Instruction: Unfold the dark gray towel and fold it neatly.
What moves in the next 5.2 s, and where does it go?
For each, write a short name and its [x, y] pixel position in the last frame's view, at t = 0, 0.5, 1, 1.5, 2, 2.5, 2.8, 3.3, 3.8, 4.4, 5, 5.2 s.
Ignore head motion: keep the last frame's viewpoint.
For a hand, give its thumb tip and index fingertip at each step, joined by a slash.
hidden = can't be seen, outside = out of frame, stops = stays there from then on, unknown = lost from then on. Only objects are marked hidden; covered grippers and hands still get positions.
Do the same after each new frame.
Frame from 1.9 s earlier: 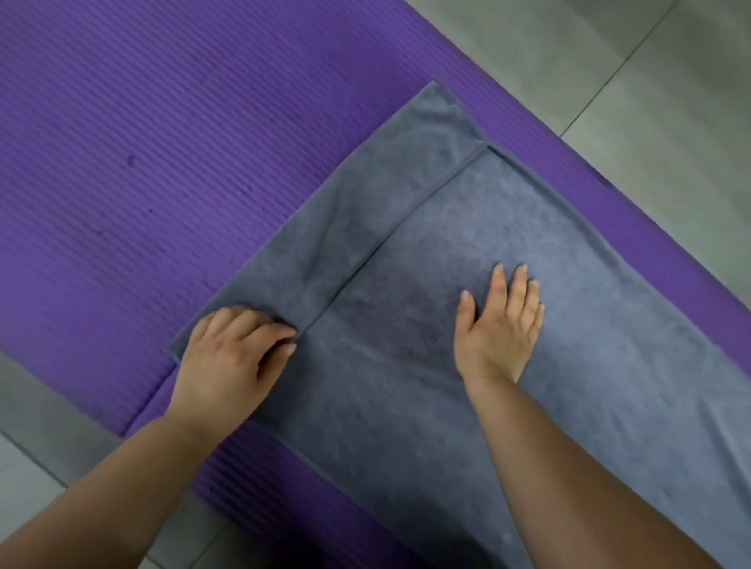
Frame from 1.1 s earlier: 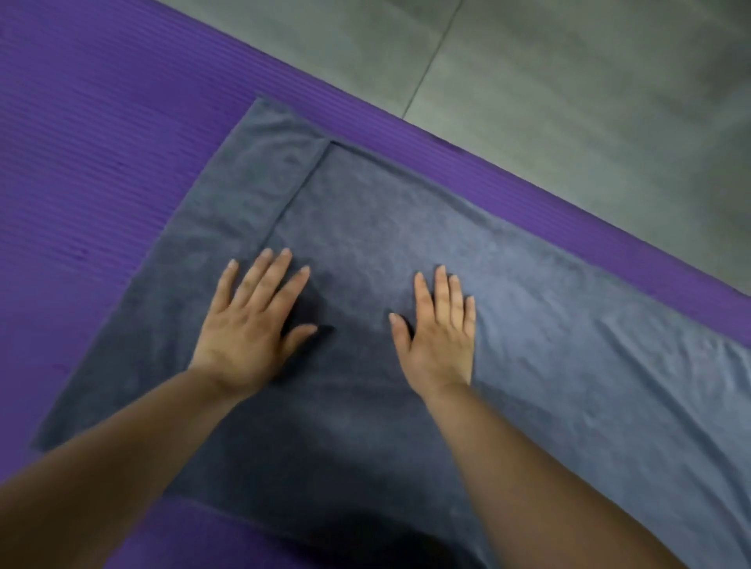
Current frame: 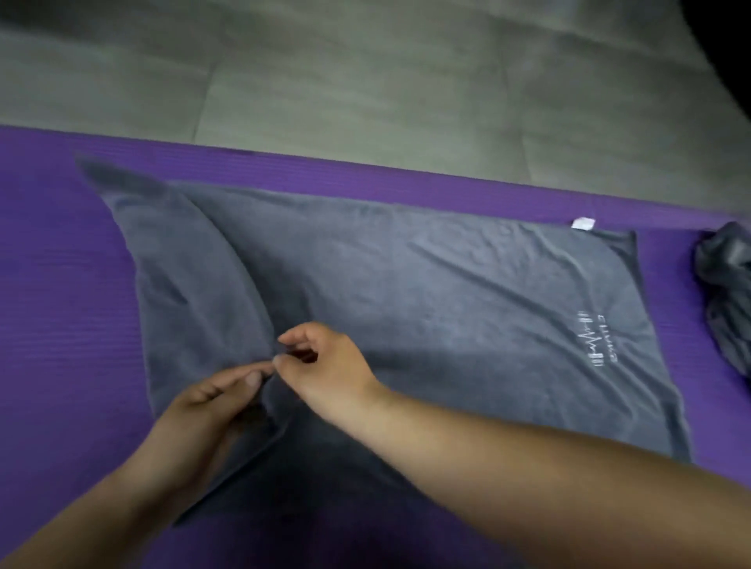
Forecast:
dark gray towel with white logo: [393, 334] [443, 341] [447, 340] [429, 350] [420, 311] [428, 323] [427, 328] [468, 321] [513, 167] [389, 75] [419, 26] outside
left hand: [269, 415]/[294, 375] [429, 283]/[375, 263] [378, 251]/[359, 231] [598, 205]/[598, 174] [597, 461]/[576, 428] [514, 471]/[531, 462] [500, 485]/[519, 462] [443, 387]/[438, 407] outside unknown
right hand: [266, 348]/[268, 331] [521, 443]/[477, 427] [553, 441]/[544, 437] [652, 410]/[661, 394] [705, 428]/[706, 434] [705, 449]/[702, 461] [681, 455]/[683, 459] [748, 427]/outside outside outside outside unknown

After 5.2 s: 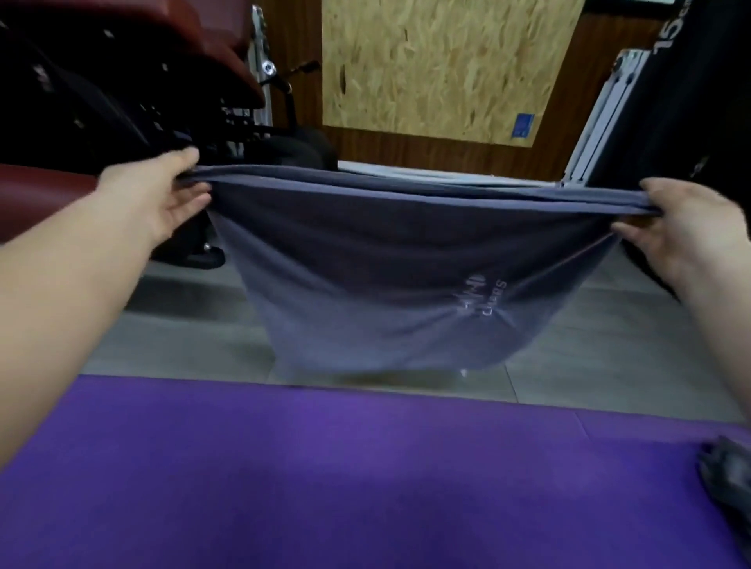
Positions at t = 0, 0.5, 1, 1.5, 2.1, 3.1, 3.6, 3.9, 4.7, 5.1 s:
dark gray towel with white logo: [405, 270] [400, 523] [393, 525] outside outside [325, 566] [315, 564] stops
left hand: [191, 142]/[191, 151] outside outside outside outside outside/[261, 559] [293, 471]/[290, 458] [303, 445]/[309, 424] outside/[241, 526] outside
right hand: [645, 183]/[637, 177] outside outside outside outside outside outside outside outside outside

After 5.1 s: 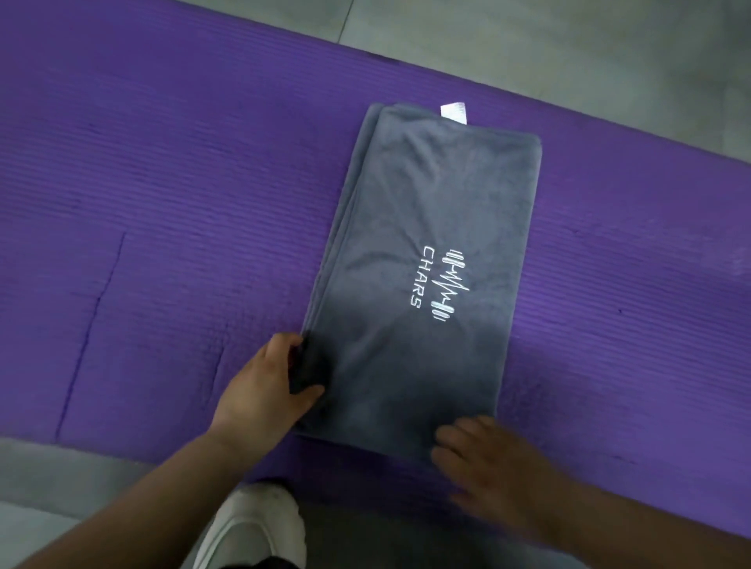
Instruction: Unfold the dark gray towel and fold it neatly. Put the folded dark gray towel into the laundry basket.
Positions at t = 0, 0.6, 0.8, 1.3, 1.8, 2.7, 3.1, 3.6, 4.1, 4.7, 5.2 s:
dark gray towel with white logo: [422, 282] [427, 285] [428, 287] [452, 344] [447, 297] [450, 293] [451, 326] [445, 313] [436, 303] [444, 302] [442, 294]
left hand: [321, 382]/[301, 336] [331, 457]/[346, 408] [325, 424]/[336, 411] [362, 409]/[391, 385] [416, 188]/[414, 173] [336, 352]/[351, 286] [367, 359]/[359, 344] [351, 274]/[339, 329] [441, 331]/[447, 283] [431, 326]/[423, 302] [404, 277]/[403, 293]
right hand: [447, 512]/[432, 460] [492, 491]/[483, 461] [484, 453]/[457, 431] [527, 374]/[523, 379] [556, 237]/[544, 226] [522, 418]/[521, 327] [548, 400]/[527, 356] [544, 289]/[552, 263] [537, 277]/[535, 253] [459, 307]/[464, 253] [457, 313]/[474, 282]

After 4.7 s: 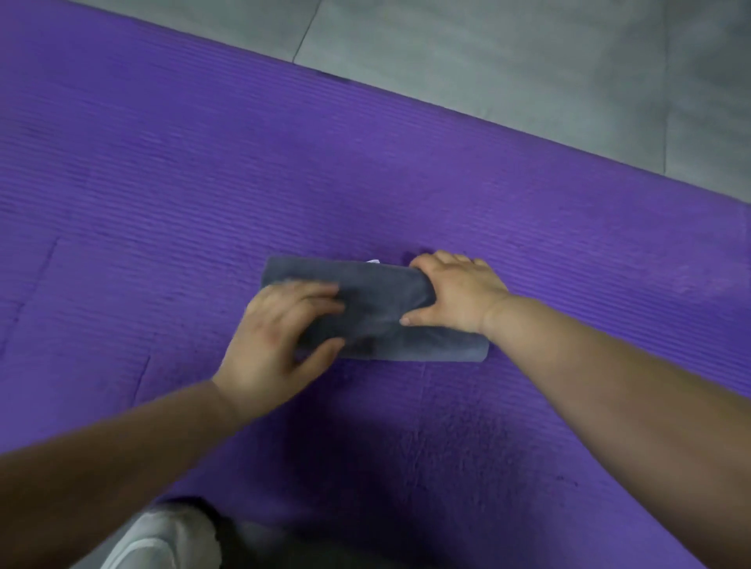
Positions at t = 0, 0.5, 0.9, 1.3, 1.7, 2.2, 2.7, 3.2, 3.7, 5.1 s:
dark gray towel with white logo: [373, 311] [375, 302] [384, 284] hidden hidden hidden hidden hidden hidden outside
left hand: [347, 333]/[345, 309] [334, 285]/[331, 300] [358, 269]/[359, 261] unknown
right hand: [393, 316]/[404, 263] [391, 323]/[415, 293] [399, 327]/[423, 303] unknown

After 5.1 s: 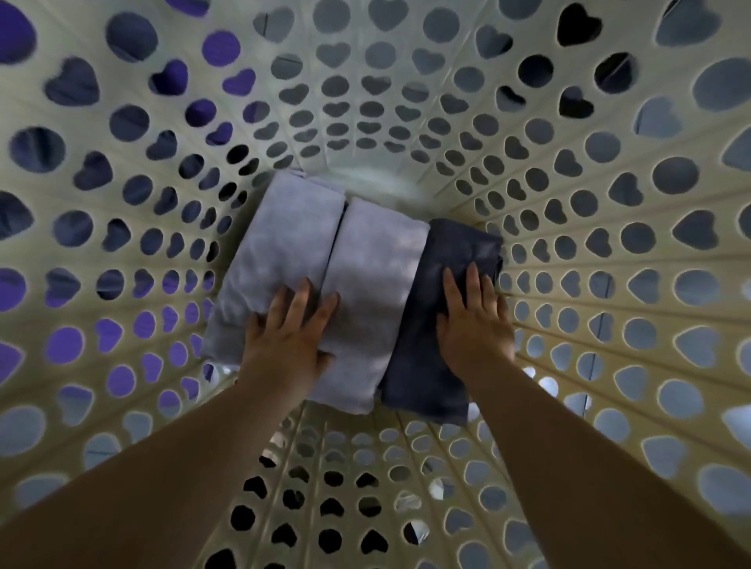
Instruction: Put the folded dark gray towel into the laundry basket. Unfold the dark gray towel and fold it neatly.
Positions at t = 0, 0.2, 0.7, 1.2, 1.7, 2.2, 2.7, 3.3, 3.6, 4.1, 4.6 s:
left hand: [326, 371]/[325, 284] [322, 348]/[311, 289] outside unknown
right hand: [440, 303]/[450, 257] [448, 312]/[453, 264] [58, 230]/[101, 128] unknown

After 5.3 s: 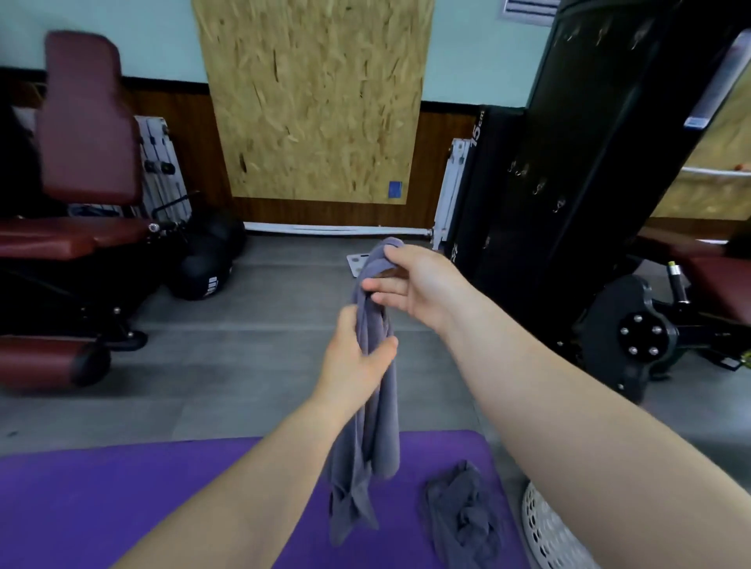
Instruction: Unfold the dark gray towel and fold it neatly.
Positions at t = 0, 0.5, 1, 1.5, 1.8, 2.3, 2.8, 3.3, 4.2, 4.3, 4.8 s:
dark gray towel with white logo: [370, 405] [351, 402] [341, 502] [229, 492] [85, 447] [105, 497] [150, 425] [249, 488] [272, 527] [277, 530] [276, 537]
left hand: [384, 335]/[379, 319] [325, 317]/[336, 318] [320, 383]/[333, 395] [100, 361]/[114, 356] [13, 388]/[21, 388] [20, 442]/[24, 449] [112, 378]/[88, 388] [206, 514]/[193, 526] outside outside [254, 562]/[261, 531]
right hand: [383, 246]/[379, 250] [407, 291]/[419, 305] [359, 396]/[373, 403] [298, 400]/[295, 402] [188, 390]/[172, 384] [176, 464]/[182, 459] [268, 413]/[280, 398] [341, 536]/[342, 533] [378, 557]/[384, 565] outside [389, 543]/[399, 541]

